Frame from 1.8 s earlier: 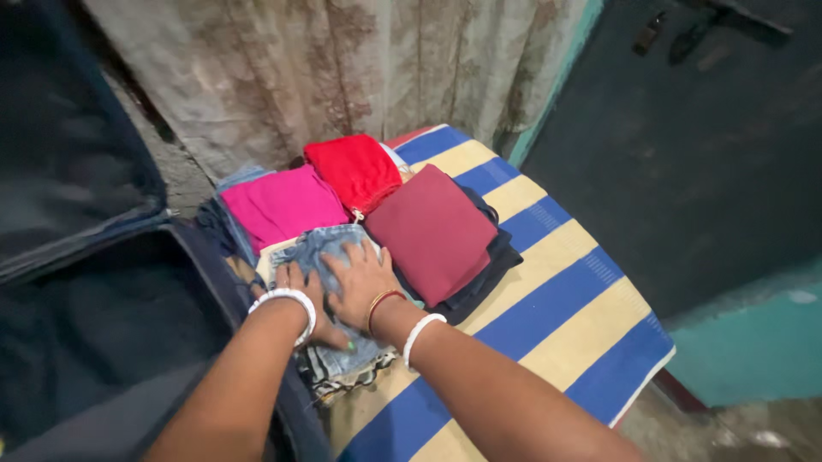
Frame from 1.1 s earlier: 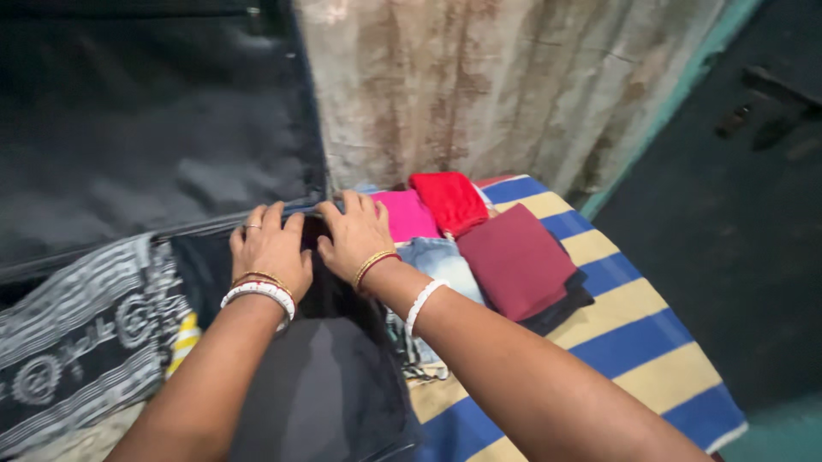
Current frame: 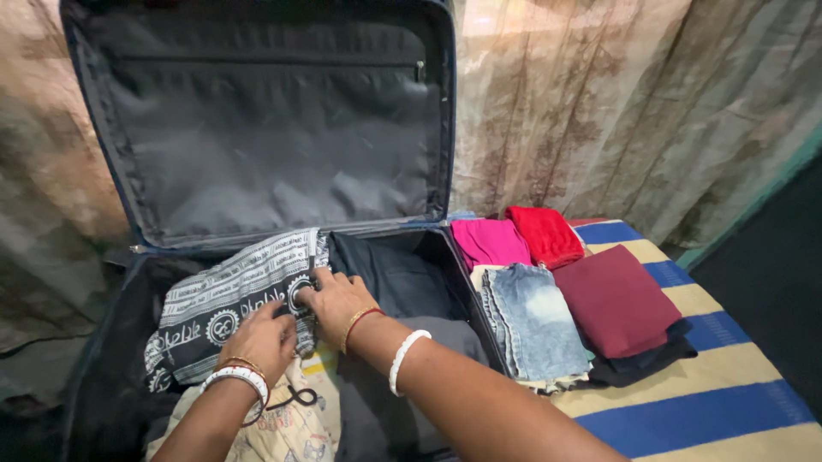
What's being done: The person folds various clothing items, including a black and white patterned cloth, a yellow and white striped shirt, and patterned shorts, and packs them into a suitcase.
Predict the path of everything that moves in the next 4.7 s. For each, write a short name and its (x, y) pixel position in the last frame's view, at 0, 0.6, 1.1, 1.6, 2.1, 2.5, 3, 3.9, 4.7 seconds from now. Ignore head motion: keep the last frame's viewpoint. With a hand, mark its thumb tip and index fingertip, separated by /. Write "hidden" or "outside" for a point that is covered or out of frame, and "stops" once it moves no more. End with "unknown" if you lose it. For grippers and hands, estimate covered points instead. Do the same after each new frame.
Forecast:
black and white patterned cloth: (238, 305) (265, 286) (279, 238) (269, 211) (307, 198) (331, 233) (309, 210) (356, 253) (268, 214)
left hand: (291, 337)/(292, 330) (286, 286)/(242, 228) (249, 213)/(233, 185) (212, 109)/(219, 106) (220, 116)/(195, 96) (268, 150)/(231, 83) (250, 97)/(237, 66) (343, 222)/(292, 150) (133, 41)/(166, 55)
right hand: (322, 325)/(300, 300) (300, 211)/(302, 210) (330, 118)/(331, 119) (303, 181)/(315, 130) (346, 82)/(347, 79) (355, 104)/(345, 88) (300, 137)/(326, 101) (330, 81)/(338, 59) (326, 154)/(324, 150)

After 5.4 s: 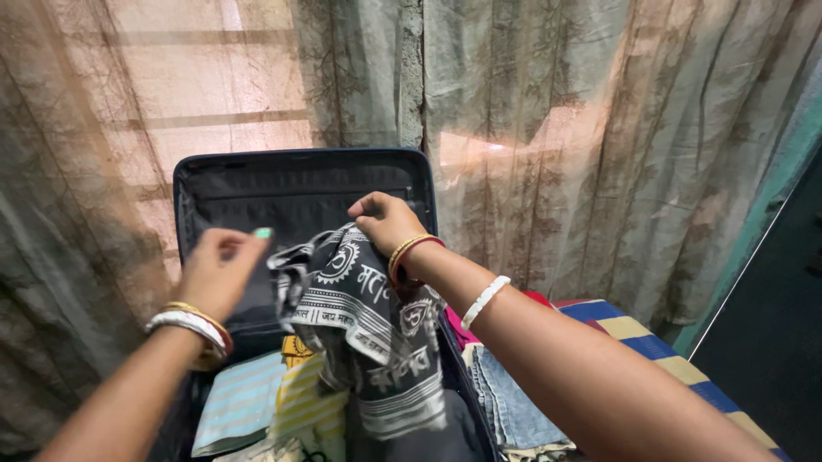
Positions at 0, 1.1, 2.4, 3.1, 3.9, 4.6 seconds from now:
black and white patterned cloth: (363, 314) (328, 285) (356, 303) (334, 323) (331, 308) (336, 277)
left hand: (262, 236)/(242, 241) (256, 214)/(246, 214) (329, 317)/(323, 318) (347, 269)/(310, 232) (294, 222)/(312, 226) (254, 211)/(253, 222)
right hand: (362, 222)/(357, 214) (368, 221)/(371, 213) (377, 185)/(373, 188) (348, 231)/(353, 229) (328, 248)/(352, 222) (363, 193)/(363, 189)

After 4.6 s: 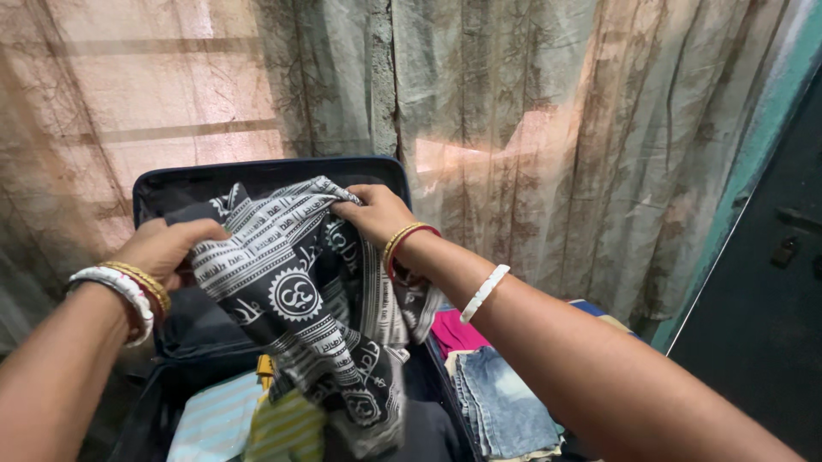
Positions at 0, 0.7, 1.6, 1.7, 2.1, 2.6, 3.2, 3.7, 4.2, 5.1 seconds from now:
black and white patterned cloth: (315, 295) (324, 298) (244, 256) (235, 255) (223, 276) (341, 338) (317, 319) (330, 274) (317, 265) (312, 291)
left hand: (225, 229)/(225, 241) (277, 234)/(276, 217) (135, 145)/(154, 149) (116, 137)/(137, 135) (78, 189)/(84, 191) (316, 286)/(312, 262) (308, 219)/(296, 208) (298, 218)/(310, 236) (227, 163)/(237, 169) (200, 176)/(172, 162)
right hand: (340, 207)/(340, 203) (318, 205)/(314, 190) (319, 200)/(309, 176) (343, 211)/(333, 189) (365, 223)/(378, 215) (317, 248)/(315, 232) (331, 232)/(349, 276) (381, 156)/(341, 174) (385, 122)/(350, 163) (373, 163)/(371, 161)

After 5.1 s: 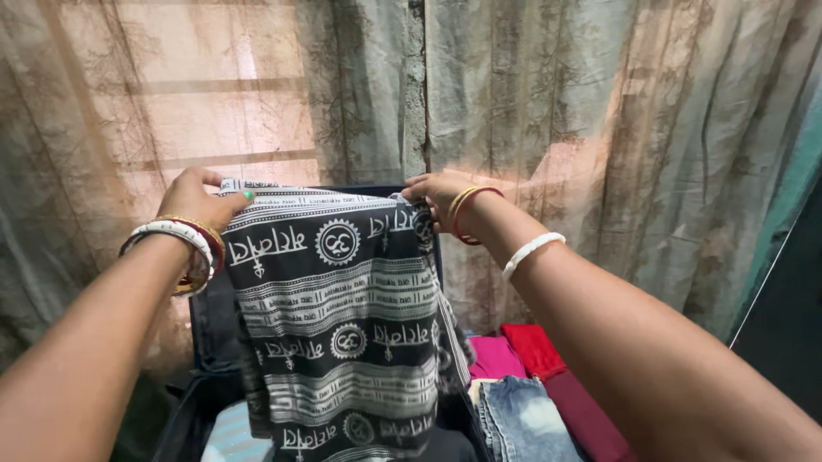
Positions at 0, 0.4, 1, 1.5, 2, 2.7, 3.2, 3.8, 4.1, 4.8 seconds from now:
black and white patterned cloth: (340, 314) (344, 315) (353, 315) (352, 316) (315, 332) (330, 364) (335, 344) (334, 346) (348, 352) (334, 336)
left hand: (245, 201)/(221, 188) (256, 218)/(230, 189) (253, 227)/(246, 218) (284, 301)/(288, 280) (246, 238)/(266, 240) (254, 320)/(257, 321) (250, 302)/(256, 282) (269, 310)/(262, 293) (280, 342)/(343, 321) (324, 263)/(301, 253)
right hand: (405, 193)/(402, 191) (397, 203)/(389, 180) (419, 220)/(418, 212) (394, 189)/(386, 190) (374, 295)/(356, 297) (409, 284)/(406, 270) (415, 262)/(399, 256) (410, 284)/(411, 266) (404, 287)/(405, 265) (330, 285)/(326, 281)

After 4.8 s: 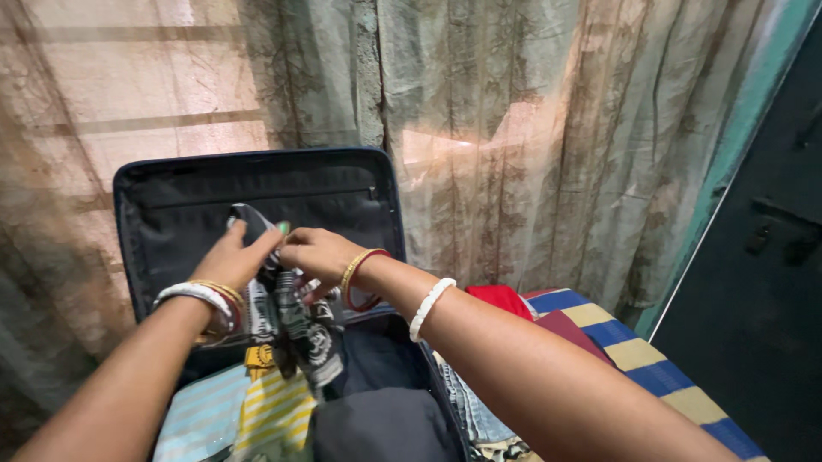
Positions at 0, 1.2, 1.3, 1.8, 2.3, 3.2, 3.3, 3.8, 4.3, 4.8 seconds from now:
black and white patterned cloth: (293, 308) (361, 260) (349, 274) (373, 264) (443, 263) (533, 334) (538, 338) (523, 294) (512, 315) (515, 314)
left hand: (275, 233)/(251, 224) (327, 229)/(343, 238) (317, 232)/(331, 237) (342, 222)/(366, 222) (434, 248)/(445, 249) (543, 326)/(540, 321) (548, 330)/(546, 326) (532, 307)/(530, 292) (522, 331)/(506, 311) (546, 329)/(523, 296)
right hand: (282, 256)/(279, 252) (323, 262)/(334, 233) (325, 256)/(332, 250) (399, 224)/(380, 248) (468, 235)/(458, 244) (568, 318)/(561, 323) (574, 322)/(566, 324) (563, 293)/(558, 282) (552, 318)/(548, 299) (516, 299)/(518, 284)

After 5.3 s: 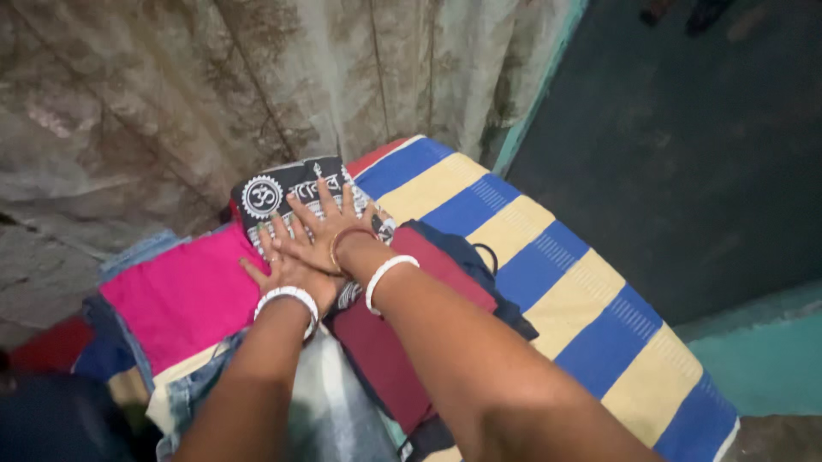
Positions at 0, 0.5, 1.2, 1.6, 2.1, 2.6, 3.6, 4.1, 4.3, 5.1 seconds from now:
left hand: (362, 262)/(301, 210) (325, 268)/(295, 220) (311, 286)/(294, 249) (270, 329)/(261, 300) (70, 432)/(63, 382) outside outside unknown
right hand: (274, 249)/(289, 196) (316, 263)/(317, 224) (343, 303)/(329, 254) (305, 325)/(308, 278) (73, 445)/(96, 346) outside outside unknown

